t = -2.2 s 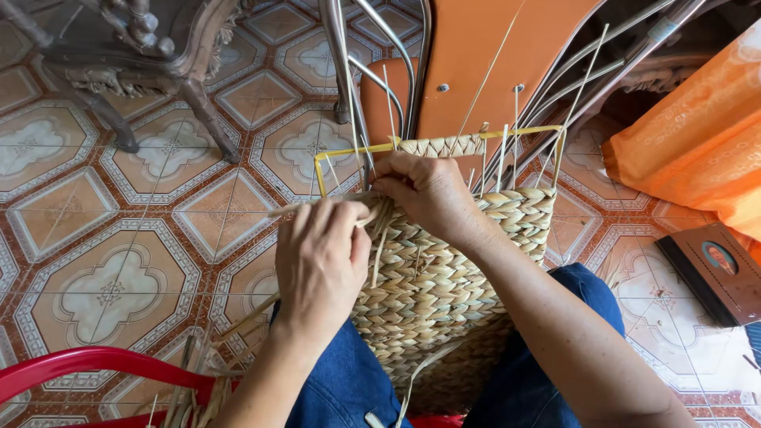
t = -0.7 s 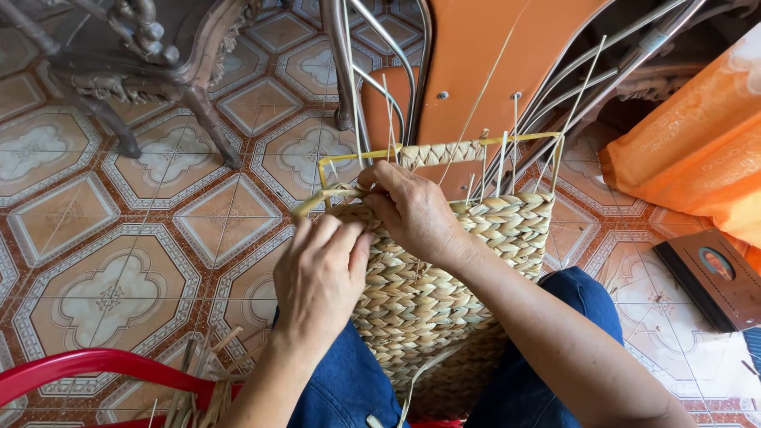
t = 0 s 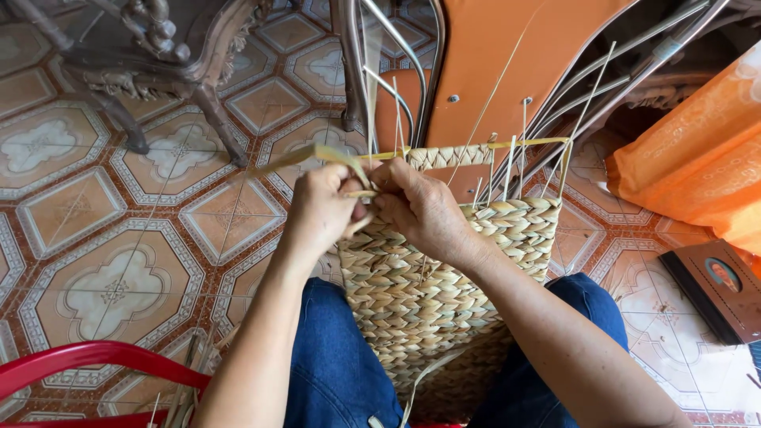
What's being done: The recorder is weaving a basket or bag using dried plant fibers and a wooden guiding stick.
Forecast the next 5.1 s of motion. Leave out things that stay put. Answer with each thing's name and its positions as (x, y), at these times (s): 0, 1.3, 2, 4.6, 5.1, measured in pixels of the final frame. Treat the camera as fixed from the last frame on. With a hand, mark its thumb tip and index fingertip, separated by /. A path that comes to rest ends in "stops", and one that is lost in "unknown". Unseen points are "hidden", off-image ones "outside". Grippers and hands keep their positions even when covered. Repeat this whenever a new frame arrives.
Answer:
long dried plant fiber strip: (321, 155) (364, 233) (361, 230) (339, 338) (339, 338)
left hand: (362, 181)/(376, 181) (360, 220)/(346, 207) (377, 255)/(357, 204) unknown
right hand: (380, 199)/(380, 185) (375, 202)/(377, 194) (371, 194)/(376, 186) (360, 199)/(363, 192) (360, 198)/(363, 191)

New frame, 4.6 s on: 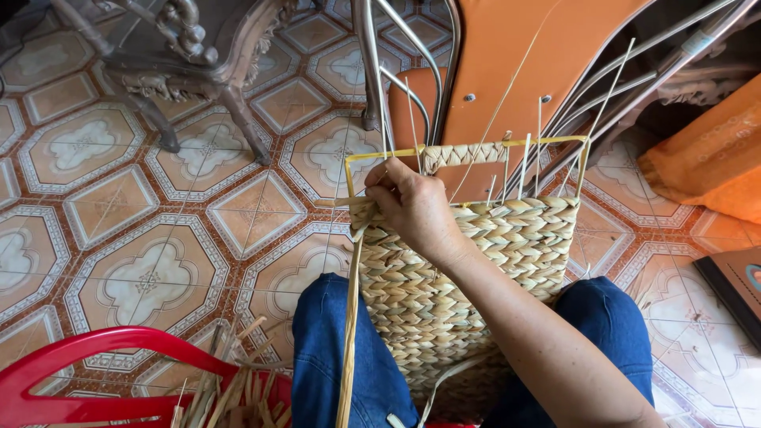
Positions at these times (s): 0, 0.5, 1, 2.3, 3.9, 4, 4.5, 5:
woven fiber basket panel on a yellow wire frame: (458, 283) (457, 284) (456, 285) (458, 287) (453, 267) (456, 267) (457, 277) (459, 281)
dried plant fiber strip: hidden hidden (234, 365) (321, 155) (348, 186) (344, 178) (352, 191) (367, 209)
right hand: (372, 191)/(375, 184) (372, 191)/(375, 184) (373, 191)/(376, 185) (365, 207)/(365, 206) unknown

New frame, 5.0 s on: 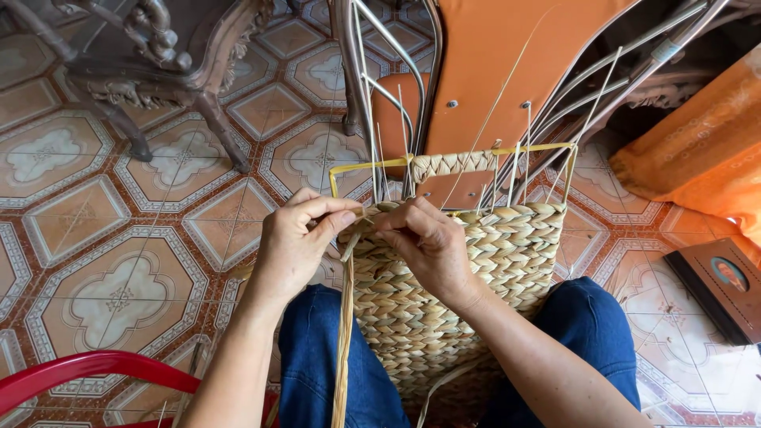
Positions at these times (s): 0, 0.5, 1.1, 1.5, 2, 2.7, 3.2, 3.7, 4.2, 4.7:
dried plant fiber strip: (354, 218) (256, 236) (320, 229) (328, 233) (313, 254) (234, 256) (253, 245) (266, 339) (228, 248) (325, 172)
long dried plant fiber strip: (344, 339) (344, 339) (246, 374) (271, 300) (307, 196) hidden hidden hidden hidden (317, 233)
left hand: (351, 215)/(356, 202) (355, 212)/(347, 207) (323, 237)/(322, 226) (327, 223)/(322, 221) (317, 210)/(313, 194) (352, 214)/(346, 207) (355, 238)/(326, 230) (330, 220)/(327, 210) (343, 230)/(324, 222) (327, 198)/(339, 177)
right hand: (381, 233)/(386, 228) (370, 217)/(376, 212) (363, 217)/(356, 197) (350, 206)/(352, 181) (364, 210)/(368, 204) (370, 231)/(378, 224) (353, 187)/(361, 181) (350, 201)/(347, 187) (342, 199)/(343, 188) (363, 225)/(342, 188)

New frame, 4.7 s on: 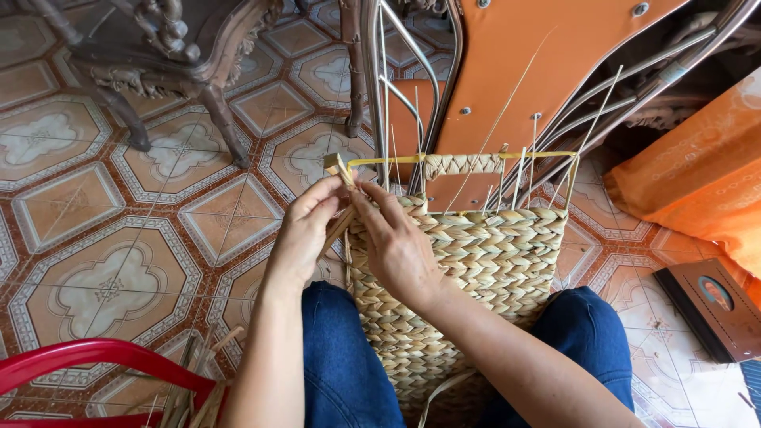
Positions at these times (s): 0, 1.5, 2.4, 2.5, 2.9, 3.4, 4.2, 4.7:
dried plant fiber strip: (339, 170) (329, 182) (215, 227) (187, 212) (314, 219) (243, 158) (405, 129) (416, 146)
long dried plant fiber strip: (337, 229) (329, 245) (329, 245) (329, 245) (328, 242) (232, 229) (328, 209) (316, 207)
left hand: (339, 197)/(351, 177) (293, 196)/(304, 196) (165, 246)/(193, 222) (147, 246)/(170, 214) (351, 255)/(345, 247) (324, 217)/(328, 210) (341, 211)/(351, 205) (343, 199)/(361, 194)
right hand: (374, 225)/(357, 188) (448, 218)/(432, 208) (327, 223)/(351, 208) (330, 234)/(345, 207) (313, 216)/(329, 207) (314, 191)/(318, 176) (374, 205)/(375, 191) (379, 192)/(368, 180)

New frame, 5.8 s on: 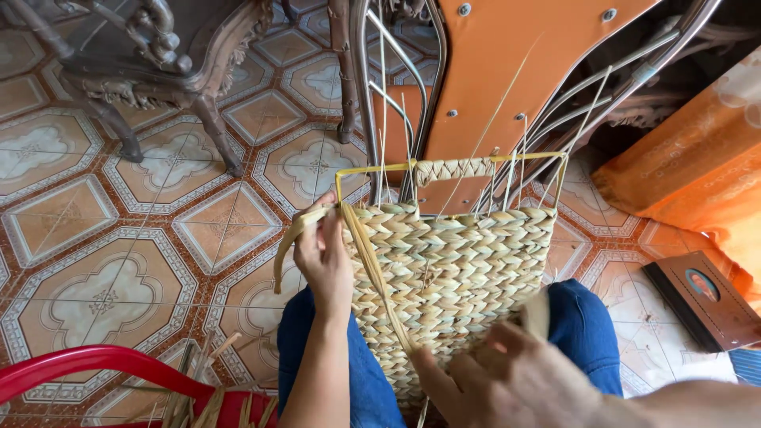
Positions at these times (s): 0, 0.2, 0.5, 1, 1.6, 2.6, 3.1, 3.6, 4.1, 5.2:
woven fiber basket panel on a yellow wire frame: (438, 288) (443, 290) (450, 292) (450, 283) (452, 283) (455, 285) (452, 286) (447, 284) (448, 286) (458, 270)
dried plant fiber strip: (380, 285) (373, 277) (437, 298) (437, 298) (437, 298) (437, 298) (437, 298) (437, 298) (437, 298) (510, 178)
long dried plant fiber strip: (289, 238) (281, 253) (233, 302) (528, 169) (409, 294) (408, 245) (535, 134) (489, 200) (474, 208) (589, 157)
left hand: (331, 211)/(334, 200) (336, 216)/(332, 195) (341, 210)/(334, 179) (361, 202)/(367, 191) (349, 196)/(351, 190) (351, 190)/(352, 185) (371, 197)/(377, 187) (365, 191)/(376, 182) (360, 186)/(372, 182) (367, 195)/(369, 190)
right hand: (447, 385)/(419, 342) (447, 362)/(426, 343) (363, 260)/(350, 209) (478, 180)/(462, 173) (369, 208)/(372, 200) (368, 224)/(368, 207) (435, 201)/(434, 170) (503, 231)/(476, 206) (496, 221)/(504, 213) (401, 176)/(400, 164)

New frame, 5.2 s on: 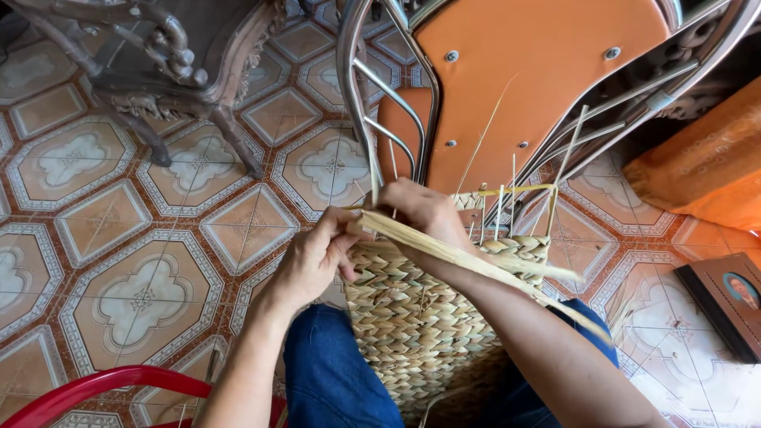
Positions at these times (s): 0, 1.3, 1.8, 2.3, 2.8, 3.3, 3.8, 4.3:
dried plant fiber strip: (464, 259) (420, 253) (467, 198) (447, 109) (444, 228) (482, 241) (543, 262) (529, 261)
long dried plant fiber strip: (523, 267) (426, 239) (591, 327) (468, 287) (468, 287) (432, 265) (517, 167) (314, 304)
left hand: (353, 231)/(356, 224) (370, 227)/(369, 215) (368, 224)/(369, 224) (384, 223)/(382, 218) (389, 220)/(394, 217) (385, 220)/(384, 212) (406, 253)/(393, 245) (395, 223)/(389, 205)
right hand: (381, 220)/(380, 208) (436, 260)/(441, 253) (392, 219)/(391, 207) (429, 228)/(420, 187) (447, 230)/(469, 225) (437, 273)/(445, 259) (407, 214)/(404, 199) (442, 219)/(435, 210)

